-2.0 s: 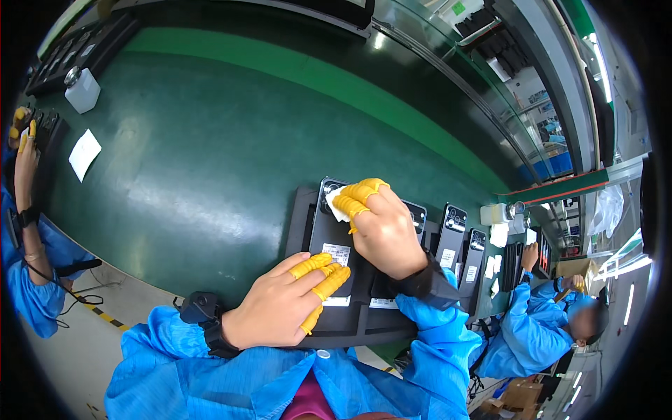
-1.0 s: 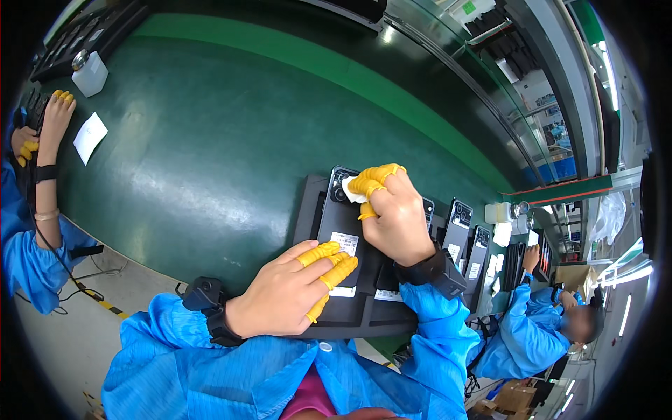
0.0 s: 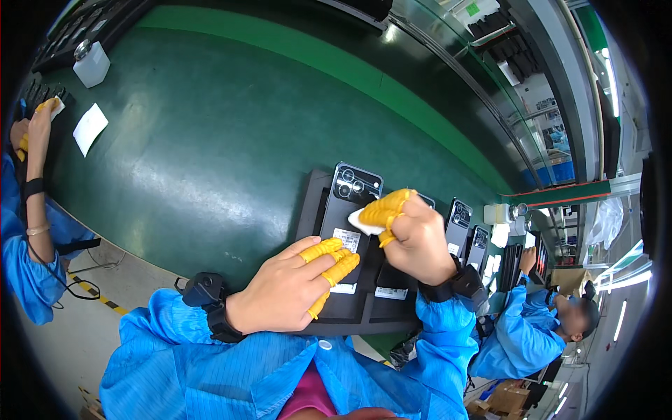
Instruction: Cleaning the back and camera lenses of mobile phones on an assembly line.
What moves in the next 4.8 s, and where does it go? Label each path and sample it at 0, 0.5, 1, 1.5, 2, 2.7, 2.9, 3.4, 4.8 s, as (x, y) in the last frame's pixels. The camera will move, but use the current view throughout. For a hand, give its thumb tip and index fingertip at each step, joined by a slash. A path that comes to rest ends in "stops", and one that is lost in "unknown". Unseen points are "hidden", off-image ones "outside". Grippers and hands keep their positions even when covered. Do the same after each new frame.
white folded cleaning wipe: (363, 222) (365, 207) (374, 185) (353, 170) (370, 176) (372, 213) (396, 207) (345, 216) (374, 181)
right hand: (385, 232)/(377, 224) (382, 229)/(371, 217) (392, 206)/(385, 198) (372, 188)/(360, 176) (388, 194)/(380, 176) (389, 232)/(383, 224) (414, 227)/(406, 208) (367, 236)/(350, 217) (397, 196)/(382, 176)

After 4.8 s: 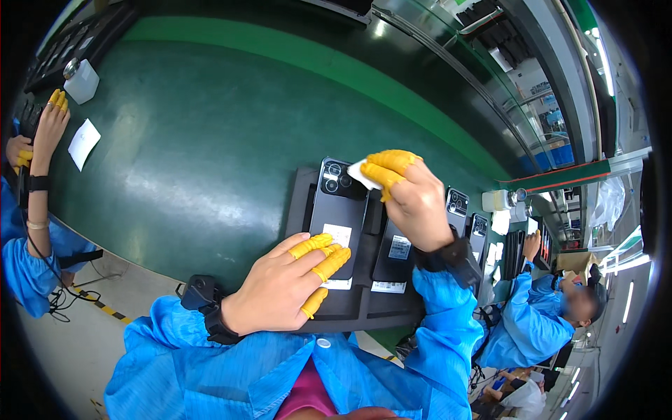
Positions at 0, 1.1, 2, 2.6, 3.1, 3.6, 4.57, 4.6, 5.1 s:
white folded cleaning wipe: (361, 174) (392, 195) (362, 223) (478, 234) (494, 256) stops
white folded cleaning wipe: hidden hidden hidden hidden hidden hidden (559, 44) (559, 44) (457, 156)
left hand: (323, 292)/(347, 254) (323, 291)/(346, 253) (321, 292)/(342, 257) (286, 281)/(310, 246) (285, 275)/(305, 241) (244, 250)/(257, 206) (237, 229)/(219, 181) (237, 231)/(219, 183) (372, 122)/(383, 72)
right hand: (387, 188)/(369, 169) (408, 213)/(399, 197) (386, 231)/(368, 218) (484, 248)/(487, 231) (479, 248)/(483, 248) (455, 240)/(454, 245) (559, 45)/(564, 44) (560, 47)/(565, 45) (472, 171)/(463, 146)

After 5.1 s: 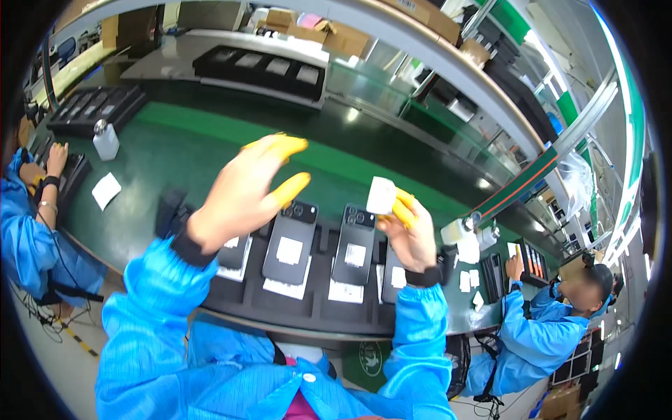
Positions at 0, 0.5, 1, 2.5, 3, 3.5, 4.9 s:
white folded cleaning wipe: (381, 195) (334, 226) (338, 231) (323, 252) (315, 239) (319, 229) (329, 227)
left hand: (296, 178)/(299, 145) (317, 212)/(324, 201) (313, 233)/(333, 210) (321, 226)/(325, 226) (314, 215)/(320, 214) (313, 212)/(316, 203) (317, 234)/(317, 216)
right hand: (395, 203)/(386, 187) (360, 224)/(335, 215) (348, 227)/(333, 217) (351, 233)/(341, 226) (359, 211)/(321, 221) (332, 236)/(345, 207) (333, 236)/(335, 219)

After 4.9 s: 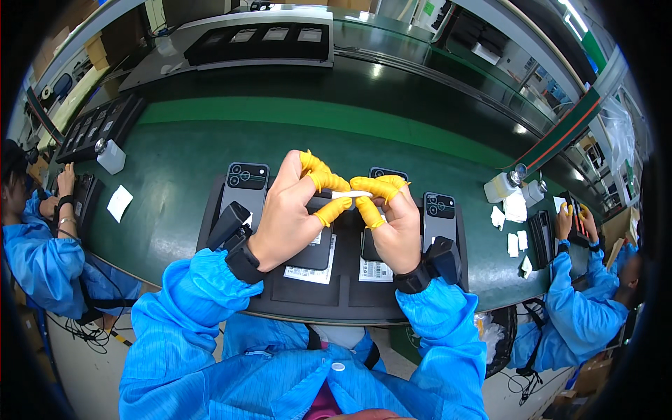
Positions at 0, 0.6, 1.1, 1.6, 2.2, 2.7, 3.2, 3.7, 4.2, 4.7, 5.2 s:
white folded cleaning wipe: (352, 194) (347, 209) (364, 235) (343, 206) (342, 210) (430, 194) (524, 181) (520, 180) (518, 181) (425, 201) (438, 214)
left hand: (339, 204)/(336, 183) (348, 198)/(340, 185) (345, 243)/(357, 213) (339, 196)/(339, 184) (334, 187)/(337, 185) (320, 186)/(331, 182) (339, 218)/(350, 217) (342, 218)/(350, 218) (351, 223)/(364, 209) (406, 293)/(424, 261) (408, 296)/(424, 263)
right hand: (359, 204)/(358, 184) (358, 201)/(348, 185) (373, 210)/(345, 200) (361, 207)/(344, 188) (353, 203)/(348, 189) (431, 199)/(432, 177) (526, 186)/(528, 181) (518, 187)/(517, 184) (520, 186)/(518, 183) (435, 212)/(428, 199) (450, 225)/(441, 212)

